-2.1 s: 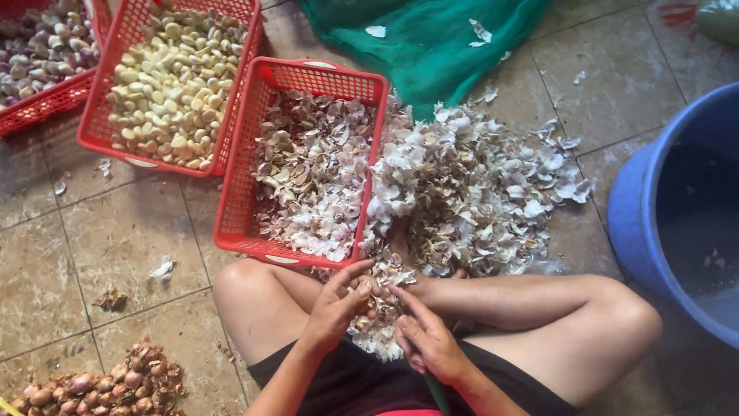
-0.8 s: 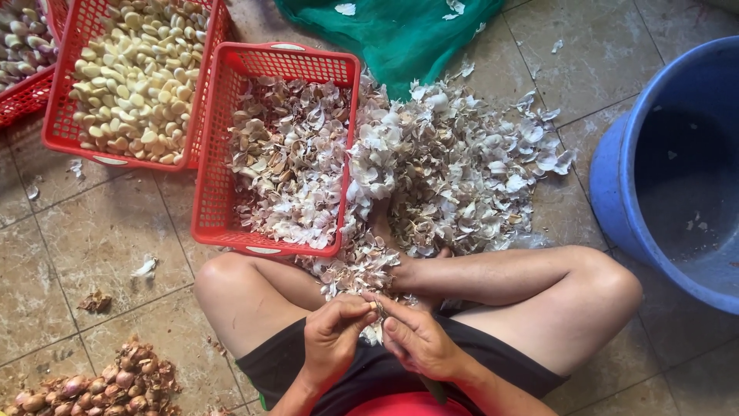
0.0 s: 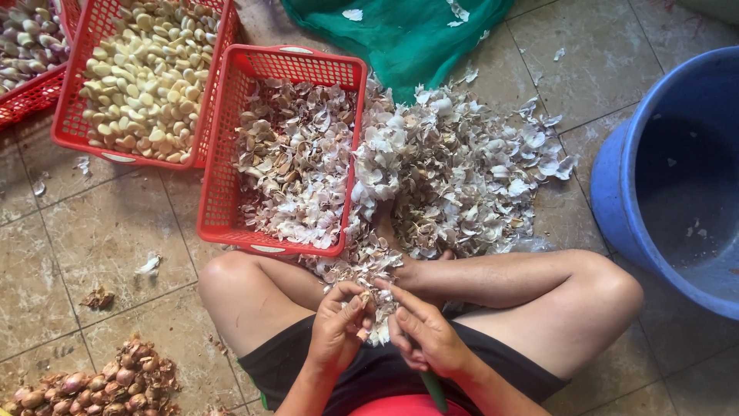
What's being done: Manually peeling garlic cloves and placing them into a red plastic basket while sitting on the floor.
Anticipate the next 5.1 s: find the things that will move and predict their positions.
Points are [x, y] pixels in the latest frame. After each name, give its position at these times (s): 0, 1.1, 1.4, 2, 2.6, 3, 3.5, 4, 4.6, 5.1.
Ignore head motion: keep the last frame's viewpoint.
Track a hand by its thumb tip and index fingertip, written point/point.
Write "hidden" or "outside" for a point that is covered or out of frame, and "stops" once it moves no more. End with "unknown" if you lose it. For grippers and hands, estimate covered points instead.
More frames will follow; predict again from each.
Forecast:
garlic clove: [365, 298] [370, 296] [370, 295] [362, 297] [359, 281] [367, 291] [368, 301] [368, 302] [358, 291] [369, 297]
left hand: [358, 300]/[360, 291] [364, 304]/[363, 296] [367, 305]/[364, 300] [375, 305]/[360, 284] [362, 287]/[363, 272] [370, 302]/[366, 286] [369, 306]/[366, 297] [368, 309]/[366, 297] [362, 302]/[357, 289] [368, 307]/[369, 295]
right hand: [400, 308]/[377, 279] [390, 310]/[367, 288] [390, 311]/[368, 290] [395, 298]/[378, 277] [405, 301]/[384, 275] [393, 313]/[374, 282] [382, 321]/[368, 284] [380, 323]/[364, 288] [406, 290]/[387, 265] [386, 317]/[368, 280]

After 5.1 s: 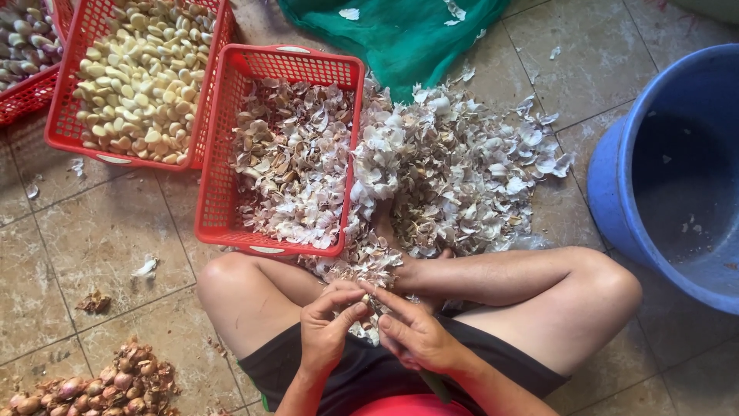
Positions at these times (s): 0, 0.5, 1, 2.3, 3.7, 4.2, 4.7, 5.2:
right hand: [382, 319]/[364, 282] [388, 315]/[366, 291] [396, 301]/[378, 272] [385, 316]/[367, 279] [382, 313]/[363, 276] [389, 297]/[373, 265] [378, 322]/[361, 290] [385, 314]/[368, 284]

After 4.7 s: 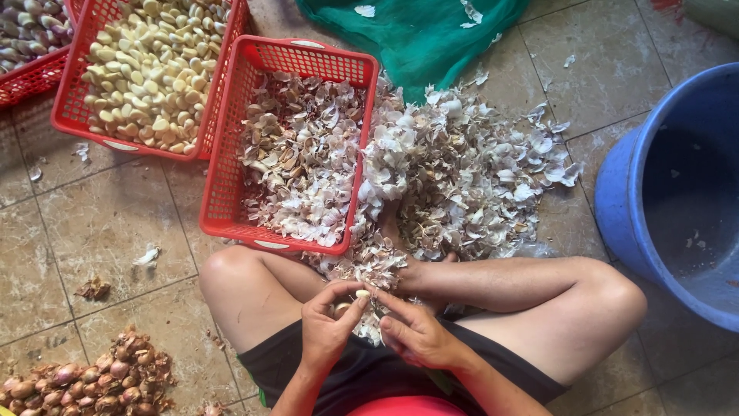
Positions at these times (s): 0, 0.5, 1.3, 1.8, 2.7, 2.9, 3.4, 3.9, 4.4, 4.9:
green-handled knife: [415, 349] [415, 347] [411, 326] [411, 337] [411, 339] [410, 337] [412, 337] [423, 335] [417, 343] [415, 344]
left hand: [364, 304]/[365, 289] [368, 305]/[368, 291] [324, 240]/[325, 220] [371, 272]/[377, 265] [378, 291]/[376, 280] [378, 293]/[377, 283] [372, 294]/[371, 284] [380, 290]/[379, 277] [378, 296]/[377, 273] [376, 301]/[376, 274]
right hand: [384, 321]/[367, 288] [391, 313]/[374, 282] [394, 297]/[382, 269] [392, 314]/[379, 275] [395, 305]/[382, 266] [392, 308]/[379, 270] [398, 291]/[380, 267] [419, 278]/[404, 254] [391, 318]/[379, 274] [392, 315]/[377, 273]

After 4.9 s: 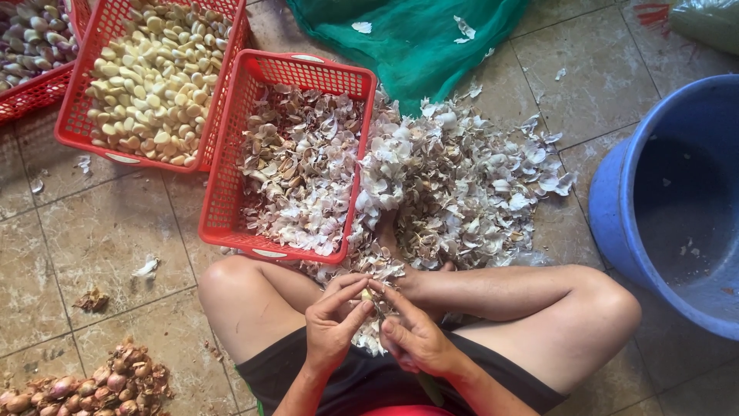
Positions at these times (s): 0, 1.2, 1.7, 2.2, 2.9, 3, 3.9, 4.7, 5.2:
green-handled knife: [409, 351] [404, 348] [405, 347] [410, 343] [408, 344] [408, 345] [423, 333] [403, 347] [414, 326]
garlic clove: [367, 296] [362, 287] [363, 285] [361, 285] [367, 295] [367, 295] [361, 286] [363, 303] [291, 228]
left hand: [370, 308]/[370, 281] [362, 299]/[359, 272] [364, 297]/[359, 275] [362, 294]/[357, 276] [368, 304]/[360, 289] [366, 305]/[358, 292] [355, 289]/[357, 274] [360, 309]/[361, 285] [283, 239]/[282, 222]
right hand: [386, 323]/[371, 281] [382, 312]/[368, 279] [390, 300]/[375, 272] [396, 297]/[385, 265] [387, 315]/[371, 282] [388, 313]/[371, 283] [418, 284]/[404, 253] [385, 319]/[368, 294] [403, 290]/[392, 275]

